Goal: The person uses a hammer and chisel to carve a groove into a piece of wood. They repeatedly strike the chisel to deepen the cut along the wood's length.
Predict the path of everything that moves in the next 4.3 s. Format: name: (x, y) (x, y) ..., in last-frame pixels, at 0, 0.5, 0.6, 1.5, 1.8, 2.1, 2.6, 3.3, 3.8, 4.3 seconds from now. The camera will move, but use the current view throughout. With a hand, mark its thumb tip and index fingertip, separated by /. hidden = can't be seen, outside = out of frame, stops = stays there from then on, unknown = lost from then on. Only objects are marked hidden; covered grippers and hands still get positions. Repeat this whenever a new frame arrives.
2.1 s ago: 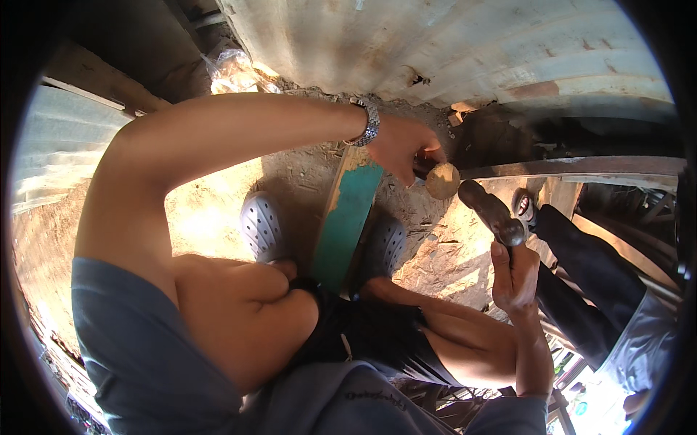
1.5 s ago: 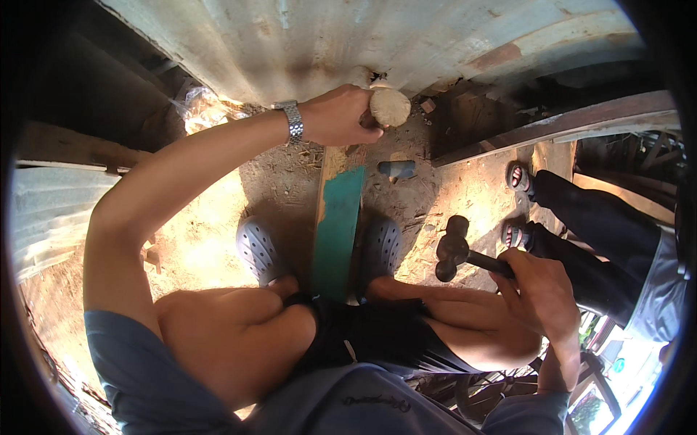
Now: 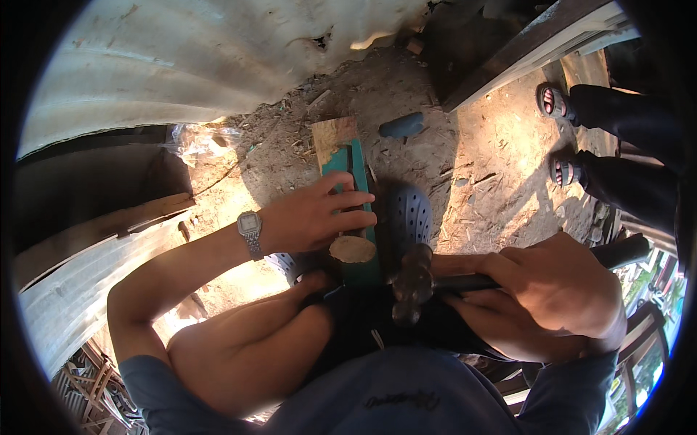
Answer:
wooden-handled chisel: (350, 201) (355, 203) (358, 204) (366, 199) (365, 200) (364, 204) (364, 202) (363, 206) stops
ball-peen hammer with black handle: (495, 277) (487, 280) (482, 279) (486, 284) (497, 277) (491, 272) (489, 306) (487, 324) (490, 294) (481, 296)
left hand: (336, 233)/(371, 220) (346, 230)/(374, 216) (348, 229)/(376, 216) (361, 226)/(388, 210) (362, 227)/(386, 211) (359, 231)/(386, 217) (355, 229)/(382, 214) (356, 237)/(384, 223) (355, 237)/(381, 225) (353, 243)/(379, 232)
right hand: (479, 309)/(478, 275) (465, 307)/(483, 280) (461, 309)/(481, 281) (450, 338)/(467, 313) (456, 337)/(472, 319) (456, 331)/(468, 314) (460, 331)/(461, 318) (461, 329)/(458, 316) (455, 320)/(456, 305) (450, 321)/(455, 312)

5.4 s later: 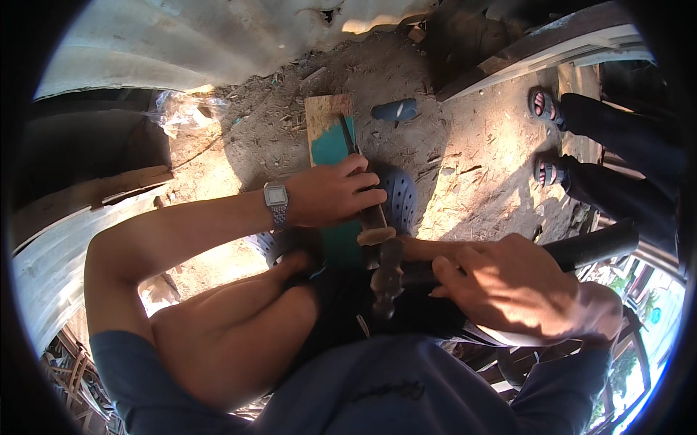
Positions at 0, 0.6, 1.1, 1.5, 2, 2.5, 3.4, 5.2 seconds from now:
wooden-handled chisel: (360, 177) (356, 192) (358, 192) (355, 194) (359, 193) (351, 188) (356, 192) (359, 189)
ball-peen hammer with black handle: (487, 266) (482, 299) (482, 309) (481, 321) (475, 291) (486, 274) (480, 289) (483, 278)
left hand: (356, 209)/(381, 195) (346, 223)/(375, 212) (350, 220)/(379, 208) (346, 225)/(374, 216) (351, 220)/(376, 212) (340, 216)/(368, 210) (347, 221)/(377, 214) (343, 212)/(379, 212)
right hand: (448, 323)/(457, 310) (453, 328)/(457, 316) (457, 346)/(456, 335) (451, 326)/(453, 314) (444, 314)/(451, 300) (438, 321)/(450, 303) (438, 329)/(451, 307) (439, 317)/(453, 297)

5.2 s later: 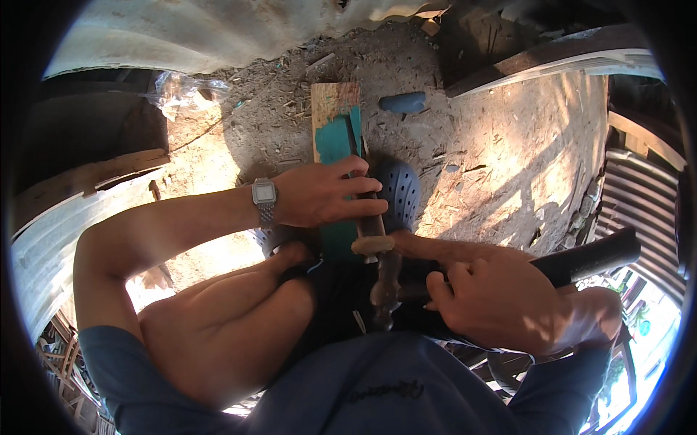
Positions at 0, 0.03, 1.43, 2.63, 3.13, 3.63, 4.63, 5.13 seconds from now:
wooden-handled chisel: (362, 183) (361, 183) (348, 143) (350, 161) (359, 140) (362, 189) stops
ball-peen hammer with black handle: (487, 281) (487, 291) (475, 319) (514, 242) (505, 261) (511, 252) (515, 246) (518, 249)
left hand: (345, 206)/(382, 208) (344, 206)/(381, 208) (327, 169)/(362, 167) (339, 196)/(364, 186) (358, 172)/(370, 160) (362, 227)/(373, 219) (355, 224)/(367, 218) (356, 227)/(369, 222)
right hand: (440, 318)/(456, 298) (441, 323)/(455, 303) (442, 348)/(447, 326) (467, 304)/(455, 289) (471, 287)/(459, 262) (473, 285)/(458, 261) (480, 285)/(471, 256) (468, 295)/(460, 266)

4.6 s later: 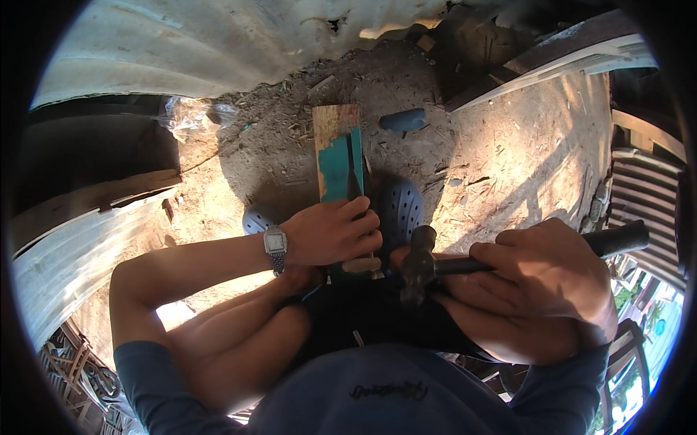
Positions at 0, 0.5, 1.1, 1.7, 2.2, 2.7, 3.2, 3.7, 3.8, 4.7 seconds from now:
wooden-handled chisel: (356, 204) (358, 205) (354, 203) (357, 204) (357, 202) (353, 181) (359, 209) (352, 201) stops
ball-peen hammer with black handle: (509, 258) (511, 260) (485, 324) (470, 302) (461, 339) (476, 299) (471, 305) (472, 299) (474, 299) (476, 290)
left hand: (356, 241)/(367, 235) (358, 245)/(369, 239) (352, 240)/(370, 233) (356, 240)/(374, 233) (358, 239)/(372, 235) (350, 220)/(364, 212) (360, 247)/(370, 241) (353, 240)/(364, 233) stops
right hand: (474, 298)/(464, 270) (462, 308)/(452, 280) (444, 336)/(450, 317) (431, 333)/(447, 315) (426, 342)/(432, 330) (426, 342)/(446, 318) (425, 337)/(446, 309) (423, 326)/(450, 298) (430, 326)/(455, 299) (443, 319)/(456, 302)

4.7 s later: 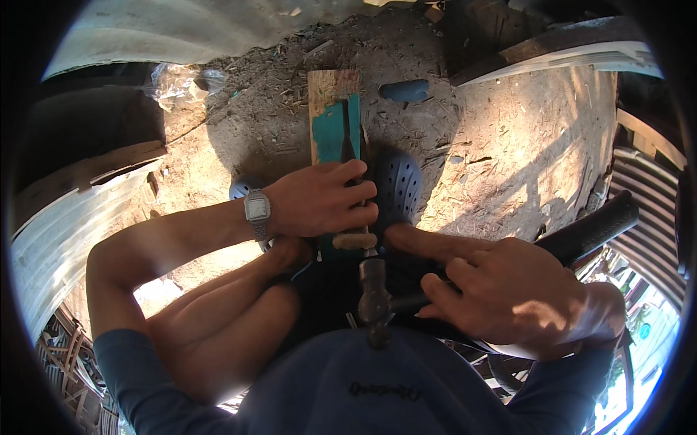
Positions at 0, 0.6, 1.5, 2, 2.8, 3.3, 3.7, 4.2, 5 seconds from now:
wooden-handled chisel: (351, 173) (349, 172) (352, 166) (345, 165) (325, 177) (337, 170) (352, 177) (343, 185) (345, 182)
ball-peen hammer with black handle: (482, 277) (480, 303) (486, 263) (498, 255) (469, 183) (428, 190) (429, 177) (475, 240) (469, 266)
left hand: (352, 214)/(362, 207) (351, 213)/(361, 207) (352, 208)/(359, 201) (343, 201)/(361, 198) (309, 220)/(335, 196) (349, 215)/(363, 194) (378, 226)/(372, 204) (362, 224)/(358, 212) (365, 224)/(362, 212)
right hand: (445, 307)/(460, 289) (442, 335)/(464, 307) (460, 303)/(477, 285) (456, 314)/(475, 292) (443, 188)/(448, 173) (415, 185)/(424, 197) (429, 163)/(420, 182) (455, 284)/(439, 261) (431, 302)/(440, 286)

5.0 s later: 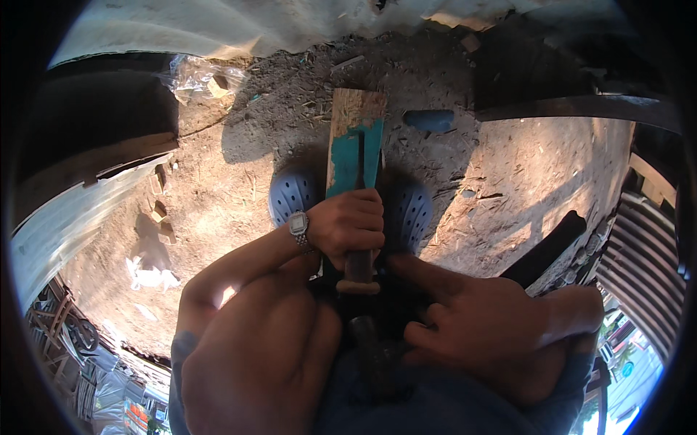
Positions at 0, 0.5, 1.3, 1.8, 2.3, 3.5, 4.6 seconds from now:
ball-peen hammer with black handle: (466, 318) (472, 315) (470, 317) (471, 340) (475, 318) (467, 320) (471, 304)
right hand: (426, 345)/(436, 331) (429, 342)/(433, 328) (430, 348)/(437, 336) (433, 366)/(445, 355) (429, 343)/(445, 327) (412, 363)/(439, 334) (427, 333)/(444, 322)

